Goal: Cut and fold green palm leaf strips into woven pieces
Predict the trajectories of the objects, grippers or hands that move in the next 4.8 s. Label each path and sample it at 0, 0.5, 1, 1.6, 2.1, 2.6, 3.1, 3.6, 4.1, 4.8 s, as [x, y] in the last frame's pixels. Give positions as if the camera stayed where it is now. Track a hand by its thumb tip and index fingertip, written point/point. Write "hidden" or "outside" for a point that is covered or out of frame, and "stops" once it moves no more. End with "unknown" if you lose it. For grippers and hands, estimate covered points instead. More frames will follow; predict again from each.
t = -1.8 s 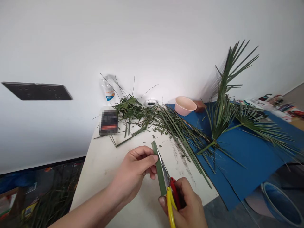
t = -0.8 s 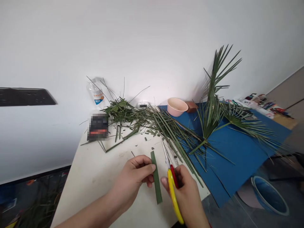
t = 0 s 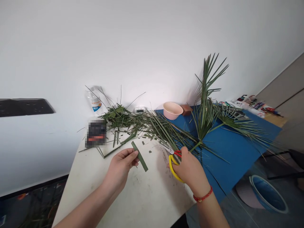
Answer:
scissors with yellow and red handles: [174, 157] [173, 158] [163, 162] [161, 164] stops
short flat palm leaf strip: [140, 156] [141, 157] [141, 157] [143, 158] [145, 160] [145, 158] [145, 158] [146, 158] [147, 159] [150, 173]
left hand: [139, 150]/[139, 155] [141, 152]/[140, 157] [141, 152]/[140, 156] [143, 152]/[141, 156] [145, 155]/[143, 160] [146, 155]/[143, 161] [144, 156]/[144, 158] [146, 155]/[146, 159] [146, 156]/[146, 161] [151, 163]/[149, 170]
right hand: [174, 162]/[180, 157] [170, 160]/[176, 156] [165, 166]/[168, 162] [165, 171]/[164, 166] [150, 165]/[151, 162] [149, 162]/[149, 164] [150, 164]/[145, 166] [151, 165]/[145, 166] [150, 167]/[144, 164] [157, 175]/[148, 177]

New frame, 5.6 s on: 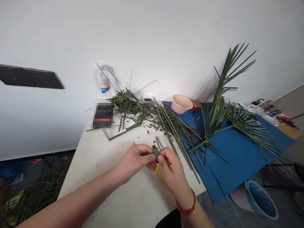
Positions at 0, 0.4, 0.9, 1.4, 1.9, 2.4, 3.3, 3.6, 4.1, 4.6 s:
short flat palm leaf strip: [156, 154] [156, 155] [156, 156] [156, 155] [153, 151] [154, 154] [157, 158] [161, 155] [165, 160] [160, 157]
left hand: [158, 156]/[157, 162] [157, 161]/[157, 166] [156, 163]/[157, 168] [160, 159]/[157, 169] [153, 149]/[148, 163] [155, 152]/[155, 158] [154, 159]/[151, 163] [158, 157]/[153, 160] [161, 160]/[156, 164] [157, 159]/[154, 163]
right hand: [160, 156]/[161, 165] [162, 158]/[161, 166] [161, 158]/[162, 166] [162, 159]/[163, 167] [157, 157]/[157, 163] [159, 158]/[160, 168] [165, 158]/[162, 164] [161, 158]/[160, 150] [161, 164]/[162, 159] [165, 154]/[163, 159]

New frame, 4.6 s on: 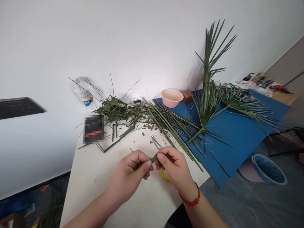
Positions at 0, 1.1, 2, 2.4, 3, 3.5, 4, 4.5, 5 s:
scissors with yellow and red handles: [162, 151] [164, 154] [166, 166] [164, 174] [163, 176] [164, 176] [167, 174] [164, 165] [163, 164]
short flat palm leaf strip: [154, 159] [147, 165] [144, 155] [146, 157] [145, 158] [146, 159] [147, 160] [144, 155] [145, 158]
left hand: [152, 162]/[150, 166] [149, 160]/[148, 163] [145, 151]/[141, 153] [147, 151]/[143, 154] [147, 152]/[144, 154] [148, 153]/[145, 156] [148, 153]/[145, 155] [146, 150]/[143, 152] [147, 152]/[145, 157]
right hand: [158, 155]/[158, 160] [166, 160]/[165, 160] [162, 179]/[169, 176] [161, 191]/[167, 187] [161, 191]/[167, 188] [162, 191]/[169, 189] [163, 185]/[170, 187] [167, 172]/[168, 168] [167, 172]/[167, 169]

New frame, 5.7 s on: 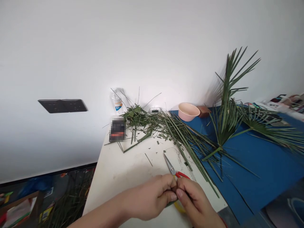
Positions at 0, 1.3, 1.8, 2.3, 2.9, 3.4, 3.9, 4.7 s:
short flat palm leaf strip: [172, 201] [135, 152] [133, 147] [135, 143] [138, 143] hidden hidden hidden
long bent palm leaf strip: [143, 138] [143, 138] [143, 137] [141, 125] [134, 92] [144, 139] [149, 141] [151, 148]
left hand: [175, 195]/[174, 199] [134, 153]/[135, 157] [129, 152]/[130, 152] [132, 149]/[133, 153] [136, 147]/[138, 148] [137, 138]/[143, 140] [146, 142]/[142, 136] [152, 149]/[150, 145]
right hand: [178, 190]/[180, 201] [159, 150]/[158, 152] [156, 135]/[153, 138] [156, 127]/[153, 129] [149, 108]/[146, 113] [149, 149]/[153, 154] [156, 155]/[154, 162] [157, 159]/[149, 148]

